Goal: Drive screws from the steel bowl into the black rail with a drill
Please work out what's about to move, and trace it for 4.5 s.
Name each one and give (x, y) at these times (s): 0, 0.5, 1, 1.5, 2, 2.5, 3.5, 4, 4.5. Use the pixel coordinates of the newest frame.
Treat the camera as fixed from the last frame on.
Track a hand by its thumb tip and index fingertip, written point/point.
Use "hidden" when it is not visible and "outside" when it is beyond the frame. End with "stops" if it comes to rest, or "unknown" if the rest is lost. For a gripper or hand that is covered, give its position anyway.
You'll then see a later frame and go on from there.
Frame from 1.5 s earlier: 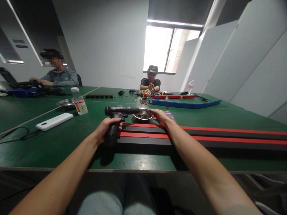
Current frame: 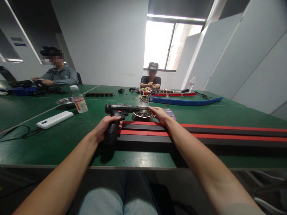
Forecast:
black cordless drill: (117, 114) (116, 114) (116, 114) (117, 114) (110, 113) hidden (147, 95) (145, 96) (142, 98)
left hand: (122, 119)/(122, 121) (122, 119)/(123, 122) (122, 119)/(122, 122) (123, 120)/(123, 122) (113, 121)/(115, 116) unknown
right hand: (147, 107)/(149, 111) (148, 106)/(149, 111) (148, 107)/(148, 111) (148, 107)/(148, 112) (147, 109)/(148, 112) (146, 111)/(148, 112) stops

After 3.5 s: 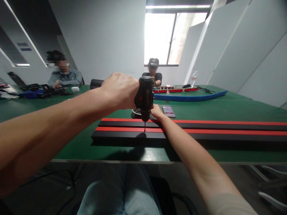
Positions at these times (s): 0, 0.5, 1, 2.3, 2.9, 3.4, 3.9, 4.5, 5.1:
black cordless drill: (141, 94) (139, 95) (136, 97) (108, 110) stops
left hand: (138, 103)/(135, 97) (136, 102)/(130, 95) (127, 110)/(128, 104) (114, 113)/(114, 115) (114, 114)/(113, 116) stops

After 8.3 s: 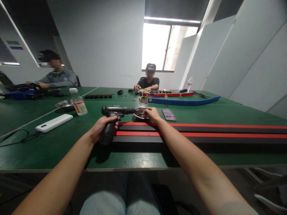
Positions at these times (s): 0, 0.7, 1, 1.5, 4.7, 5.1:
black cordless drill: (112, 115) (112, 115) (112, 115) (112, 115) (99, 97) (96, 100)
left hand: (117, 118)/(118, 122) (117, 119)/(118, 122) (117, 119)/(118, 122) (117, 119)/(118, 122) (97, 108)/(86, 94) (90, 112)/(85, 102)

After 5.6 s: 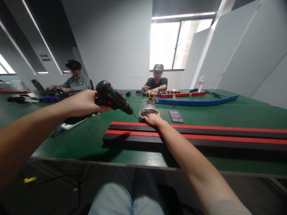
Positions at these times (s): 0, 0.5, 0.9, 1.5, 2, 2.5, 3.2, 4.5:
black cordless drill: (107, 99) (118, 113) (118, 116) (116, 117) (116, 117) (116, 117) (117, 115) (115, 97)
left hand: (109, 108)/(105, 101) (123, 114)/(123, 118) (121, 119)/(122, 121) (121, 119)/(120, 121) (120, 120)/(121, 121) (120, 120)/(121, 122) (120, 118)/(120, 120) (113, 106)/(109, 98)
right hand: (144, 117)/(146, 120) (150, 113)/(148, 112) (149, 105)/(150, 110) (148, 107)/(148, 111) (147, 108)/(148, 112) (147, 109)/(149, 112) (149, 108)/(150, 110) (148, 114)/(147, 114)

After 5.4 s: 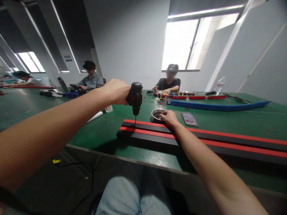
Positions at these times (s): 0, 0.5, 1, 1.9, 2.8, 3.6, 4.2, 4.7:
black cordless drill: (134, 96) (136, 101) (130, 89) (139, 115) (138, 114) (138, 114) (138, 114) (136, 111)
left hand: (129, 103)/(128, 96) (129, 109)/(126, 104) (137, 99)/(132, 97) (140, 114)/(143, 118) (139, 113)/(142, 117) (139, 114)/(142, 118) (139, 114)/(142, 118) (139, 113)/(140, 117)
right hand: (161, 115)/(160, 117) (155, 117)/(160, 122) (155, 117)/(157, 120) (162, 116)/(160, 116) (166, 107)/(166, 111) (166, 106)/(166, 111) (166, 107)/(167, 111) (169, 109)/(168, 110)

